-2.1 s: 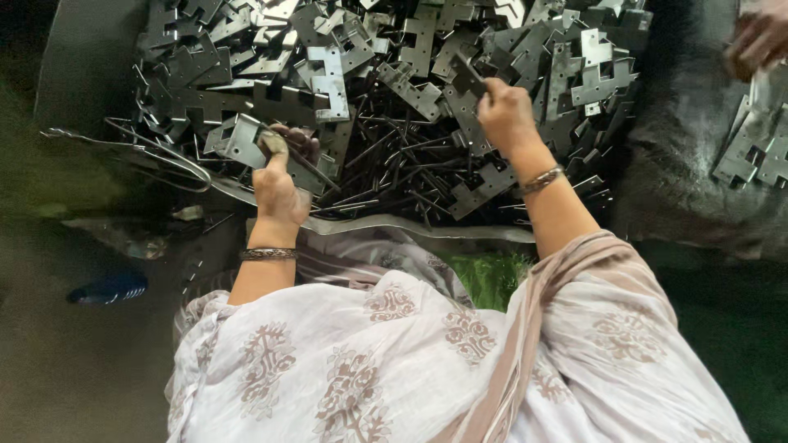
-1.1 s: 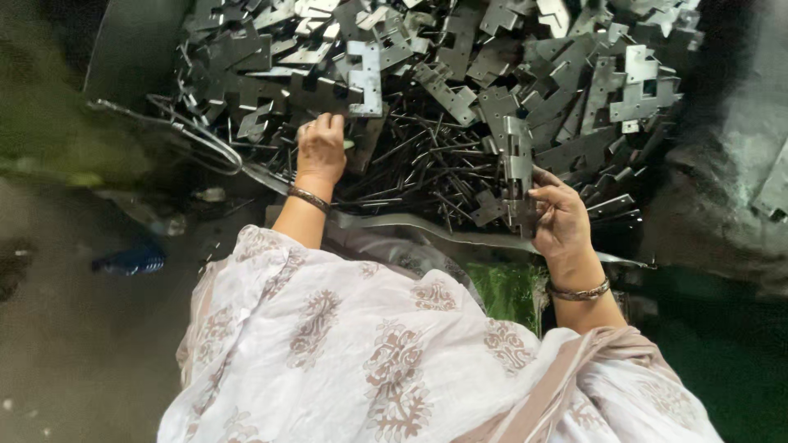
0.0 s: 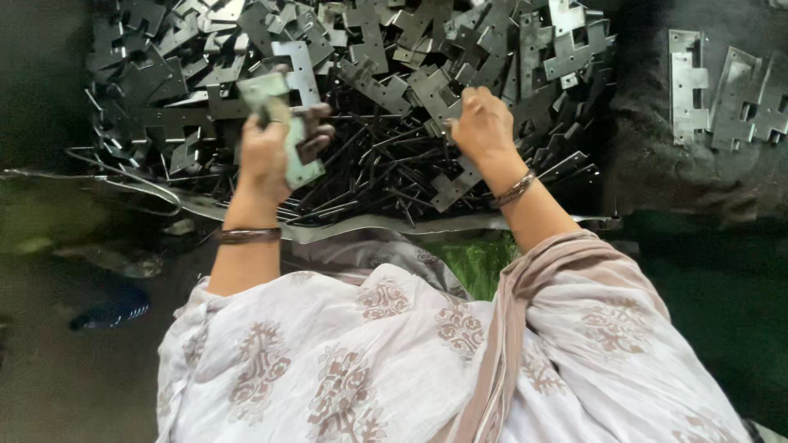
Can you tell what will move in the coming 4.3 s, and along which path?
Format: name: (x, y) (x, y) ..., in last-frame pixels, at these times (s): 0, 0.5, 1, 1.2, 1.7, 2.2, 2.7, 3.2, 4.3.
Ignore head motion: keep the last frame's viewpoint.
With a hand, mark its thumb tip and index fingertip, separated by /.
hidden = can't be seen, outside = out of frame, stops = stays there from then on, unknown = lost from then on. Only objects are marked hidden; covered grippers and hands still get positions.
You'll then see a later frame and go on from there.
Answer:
notched steel hinge leaf: (281, 129) (290, 98) (337, 163) (398, 138) (731, 31) (667, 91) (667, 91) hidden hidden
notched steel hinge leaf: (438, 98) (480, 114) (355, 184) (415, 134) (732, 35) (683, 92) (683, 92) hidden hidden
notched steel hinge leaf: (299, 74) (299, 74) (299, 74) (299, 74) (321, 102) (329, 164) (252, 119) (333, 99) (536, 88)
notched steel hinge leaf: hidden hidden hidden hidden hidden (427, 88) (431, 79) (477, 95) (549, 104)
left hand: (282, 98)/(297, 97) (331, 99)/(330, 104) (360, 139)/(378, 132) (378, 146)/(373, 122) (321, 116)/(325, 103) (314, 149)/(306, 127) (265, 141)/(247, 86) (320, 105)/(323, 95) (307, 109)/(289, 118)
right hand: (449, 119)/(467, 102) (511, 106)/(521, 89) (398, 187)/(374, 139) (441, 154)/(428, 119) (695, 87)/(736, 37) (426, 111)/(442, 74) (429, 112)/(445, 75) (489, 89)/(494, 78) (558, 136)/(579, 101)

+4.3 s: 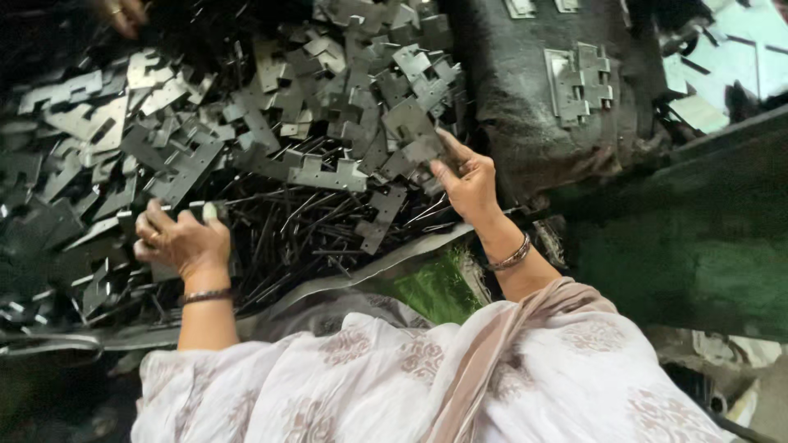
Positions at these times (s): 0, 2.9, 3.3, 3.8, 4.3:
notched steel hinge leaf: hidden (312, 203) (248, 244) (296, 211) (392, 191)
notched steel hinge leaf: hidden (468, 153) (409, 187) (306, 204) (403, 185)
left hand: (209, 208)/(194, 222) (308, 191)/(299, 184) (252, 224)/(258, 209) (300, 213)/(297, 207) (199, 246)/(153, 247)
right hand: (436, 163)/(440, 131) (449, 190)/(448, 170) (413, 181)/(406, 160) (329, 223)/(305, 191) (412, 196)/(399, 172)

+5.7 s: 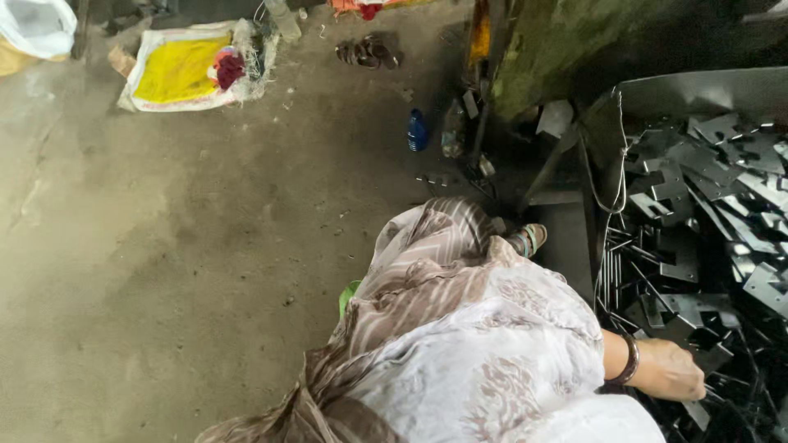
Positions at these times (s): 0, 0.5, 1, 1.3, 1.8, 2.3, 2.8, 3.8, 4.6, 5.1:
notched steel hinge leaf: (694, 412) (696, 402) (698, 391) (700, 384) outside outside outside outside outside hidden
notched steel hinge leaf: hidden hidden hidden hidden hidden hidden (711, 295) outside (754, 380) outside
notched steel hinge leaf: hidden hidden hidden hidden hidden hidden hidden outside (765, 406) outside
left hand: (677, 391)/(676, 388) (641, 357)/(647, 356) (682, 390)/(686, 392) (682, 369)/(694, 371) outside (767, 371)/outside (699, 280)/(734, 226) (759, 322)/outside (785, 355)/outside (725, 351)/(786, 358)

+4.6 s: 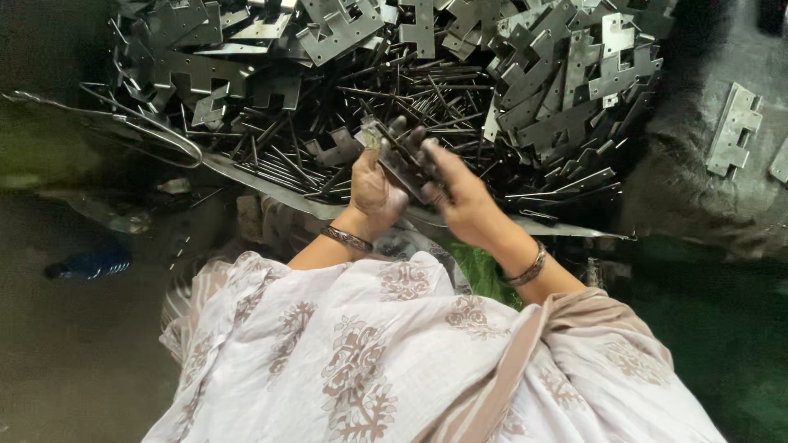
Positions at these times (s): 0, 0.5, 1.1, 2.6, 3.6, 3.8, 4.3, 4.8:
notched steel hinge leaf: (394, 158) (750, 118) (708, 111) hidden hidden hidden hidden hidden
notched steel hinge leaf: (411, 162) (764, 127) (720, 114) hidden hidden hidden hidden hidden
notched steel hinge leaf: hidden hidden (395, 33) (362, 131) outside (768, 64) (721, 91) (721, 91)
notched steel hinge leaf: hidden hidden (533, 96) (461, 95) outside (769, 67) (734, 94) (734, 94)
notched steel hinge leaf: hidden hidden hidden hidden hidden hidden (344, 133) (421, 94)
notched steel hinge leaf: hidden hidden hidden hidden hidden hidden (510, 95) (559, 92)
left hand: (378, 132)/(402, 125) (382, 153)/(394, 121) (313, 69)/(299, 58) (370, 107)/(377, 90) (342, 142)/(346, 132) (373, 150)/(373, 146) (345, 159)/(356, 121) (414, 102)/(414, 83)
right hand: (435, 187)/(433, 144) (705, 121)/(741, 87) (530, 124)/(528, 81) (478, 134)/(480, 103) (701, 130)/(747, 93) (707, 117)/(746, 75) (540, 142)/(522, 124) (593, 80)/(612, 75)

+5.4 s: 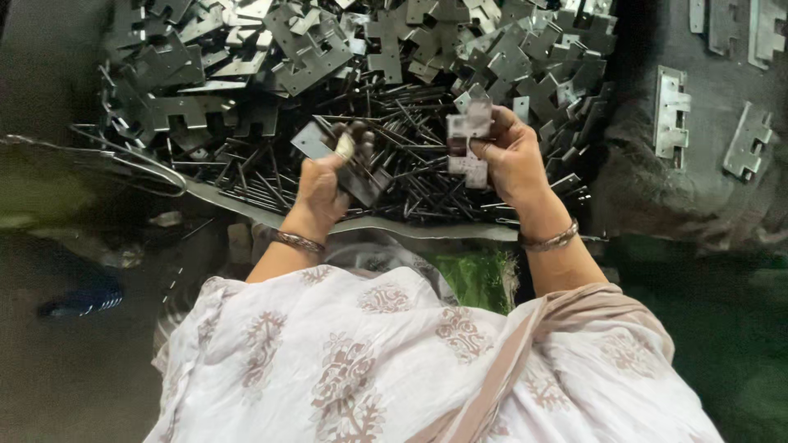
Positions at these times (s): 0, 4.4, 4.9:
left hand: (347, 142)/(354, 133) outside outside

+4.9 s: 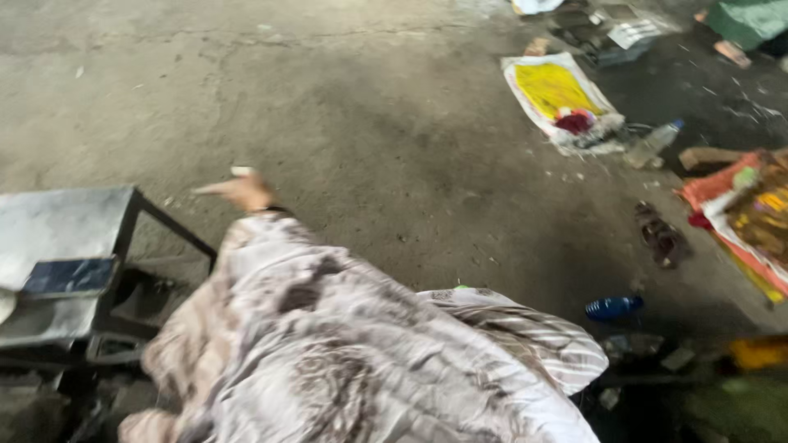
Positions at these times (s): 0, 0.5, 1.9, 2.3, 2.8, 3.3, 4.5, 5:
left hand: (212, 161)/(179, 190) (698, 234)/(685, 178) outside outside outside outside outside outside

